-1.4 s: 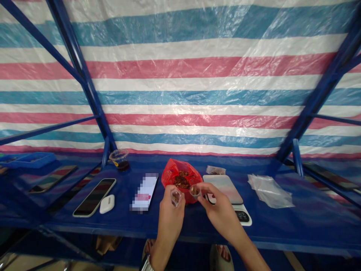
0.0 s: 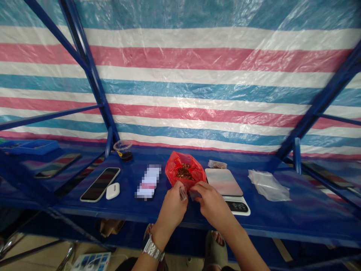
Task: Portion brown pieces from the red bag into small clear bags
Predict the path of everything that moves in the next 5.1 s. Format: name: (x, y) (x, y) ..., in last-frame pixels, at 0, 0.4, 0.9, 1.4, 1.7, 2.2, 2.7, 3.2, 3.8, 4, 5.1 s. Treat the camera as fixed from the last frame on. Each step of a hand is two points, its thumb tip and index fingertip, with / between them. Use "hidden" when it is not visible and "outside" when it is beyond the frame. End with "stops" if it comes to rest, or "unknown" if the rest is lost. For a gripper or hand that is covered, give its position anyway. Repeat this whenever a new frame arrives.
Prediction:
small clear zip bag: (183, 193) (184, 194) (178, 186) (185, 187) (178, 178) (188, 184) (203, 180) (219, 180) stops
small clear scoop cup: (195, 194) (194, 193) (196, 182) (191, 180) (191, 165) (190, 166) (188, 167) stops
left hand: (183, 197)/(186, 195) (184, 198)/(188, 194) (185, 185)/(184, 183) (195, 185)/(191, 180) (187, 182)/(181, 176) (197, 190)/(188, 178) (200, 195)/(194, 175) (189, 185)/(191, 177) (186, 181)/(189, 177) (187, 181)/(190, 178) (209, 187)/(204, 174)
right hand: (201, 198)/(190, 194) (200, 197)/(191, 191) (201, 186)/(195, 179) (196, 185)/(186, 176) (192, 170)/(188, 162) (196, 180)/(190, 183) (216, 175)/(216, 175) (236, 169)/(232, 167) (239, 172)/(235, 170) (237, 173)/(233, 171) (227, 171)/(223, 172)

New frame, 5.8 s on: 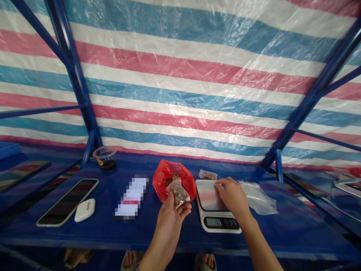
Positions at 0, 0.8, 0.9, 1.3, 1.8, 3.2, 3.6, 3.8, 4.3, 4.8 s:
small clear zip bag: (179, 194) (175, 189) (177, 189) (177, 190) (168, 188) (179, 191) (182, 188) (184, 191) (176, 191) (178, 192)
left hand: (177, 189)/(181, 194) (172, 188)/(179, 184) (172, 187)/(179, 185) (173, 187)/(180, 186) (166, 186)/(172, 183) (182, 188)/(183, 185) (187, 197)/(180, 180) (191, 202)/(183, 178) (183, 189)/(185, 192) (185, 194)/(179, 182)
right hand: (217, 182)/(215, 183) (196, 184)/(192, 182) (196, 184)/(192, 183) (198, 189)/(192, 188) (192, 193)/(187, 193) (182, 183)/(181, 180) (189, 184)/(189, 184) (191, 189)/(190, 188) (179, 179)/(176, 179) (180, 181)/(180, 178)

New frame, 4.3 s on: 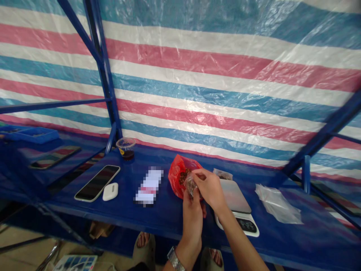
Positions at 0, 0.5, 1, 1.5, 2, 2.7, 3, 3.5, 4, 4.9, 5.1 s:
small clear zip bag: (191, 185) (193, 187) (213, 187) (232, 196) (232, 196) (232, 196) (232, 196) (232, 195) (195, 181) (197, 182) (204, 182)
left hand: (200, 185)/(201, 188) (201, 189)/(195, 177) (213, 198)/(203, 173) (208, 195)/(204, 177) (207, 195)/(212, 190) (206, 199)/(216, 199) (208, 201)/(217, 203) (212, 201)/(220, 200) (198, 181)/(198, 178) (193, 185)/(190, 172) (198, 188)/(195, 171)
right hand: (195, 174)/(191, 174) (197, 177)/(196, 173) (225, 182)/(223, 183) (251, 185)/(245, 183) (253, 188)/(245, 187) (244, 184)/(238, 186) (243, 184)/(239, 187) (240, 182)/(237, 185) (195, 170)/(192, 169) (202, 176)/(200, 175) (216, 182)/(213, 180)

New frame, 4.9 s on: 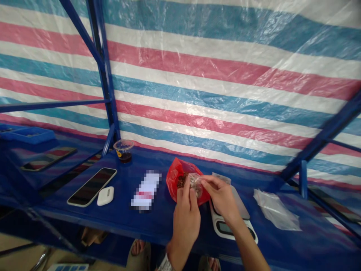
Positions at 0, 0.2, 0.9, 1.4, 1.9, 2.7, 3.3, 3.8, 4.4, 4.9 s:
small clear zip bag: (195, 186) (203, 186) (223, 199) (223, 199) (223, 199) (191, 186) (188, 187) (202, 190) (228, 202) (228, 202)
left hand: (191, 189)/(188, 176) (197, 192)/(193, 175) (196, 192)/(192, 177) (198, 193)/(194, 178) (197, 193)/(195, 181) (196, 187)/(199, 189) (191, 186)/(197, 192) (203, 197)/(197, 179) (177, 186)/(171, 175) (175, 189)/(179, 182)
right hand: (201, 181)/(198, 179) (215, 187)/(211, 185) (249, 190)/(242, 189) (247, 191)/(240, 190) (240, 189)/(236, 196) (194, 176)/(192, 177) (190, 178)/(188, 179) (212, 186)/(208, 185) (243, 188)/(241, 186) (245, 186)/(238, 185)

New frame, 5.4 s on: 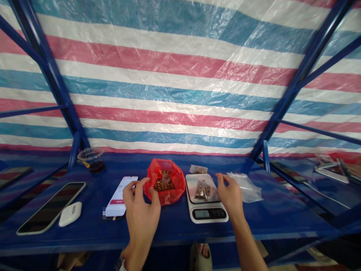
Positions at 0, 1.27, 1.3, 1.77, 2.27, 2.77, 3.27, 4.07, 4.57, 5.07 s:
small clear zip bag: (203, 190) (168, 186) (167, 187) (165, 187) (170, 188) (198, 189) (202, 191) (202, 191) (200, 190) (175, 193)
left hand: (151, 187)/(149, 179) (168, 187)/(173, 187) (166, 187)/(173, 188) (163, 186)/(172, 188) unknown
right hand: (219, 175)/(215, 176) (168, 177)/(167, 176) (167, 177)/(166, 176) (164, 178)/(163, 178) (171, 179)/(171, 178) (202, 178)/(201, 177) (219, 176)/(215, 176) (216, 176)/(213, 177) (203, 178)/(204, 172) (182, 185)/(181, 186)

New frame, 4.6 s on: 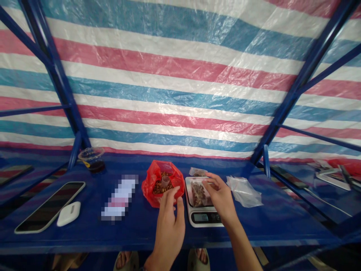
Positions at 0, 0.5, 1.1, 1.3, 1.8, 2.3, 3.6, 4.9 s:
small clear zip bag: (199, 193) (174, 196) (173, 196) (176, 196) (177, 195) (175, 196) (175, 196) (203, 174)
left hand: (179, 197)/(180, 187) (169, 189)/(173, 186) (168, 187)/(173, 186) (170, 188)/(176, 186) (173, 190)/(177, 187) (174, 190)/(177, 188) (171, 187)/(175, 186) (171, 190)/(167, 180)
right hand: (203, 181)/(204, 175) (181, 187)/(180, 189) (180, 186)/(178, 189) (182, 184)/(181, 189) (181, 185)/(178, 188) (176, 187)/(174, 190) (178, 185)/(173, 189) (207, 168)/(207, 168)

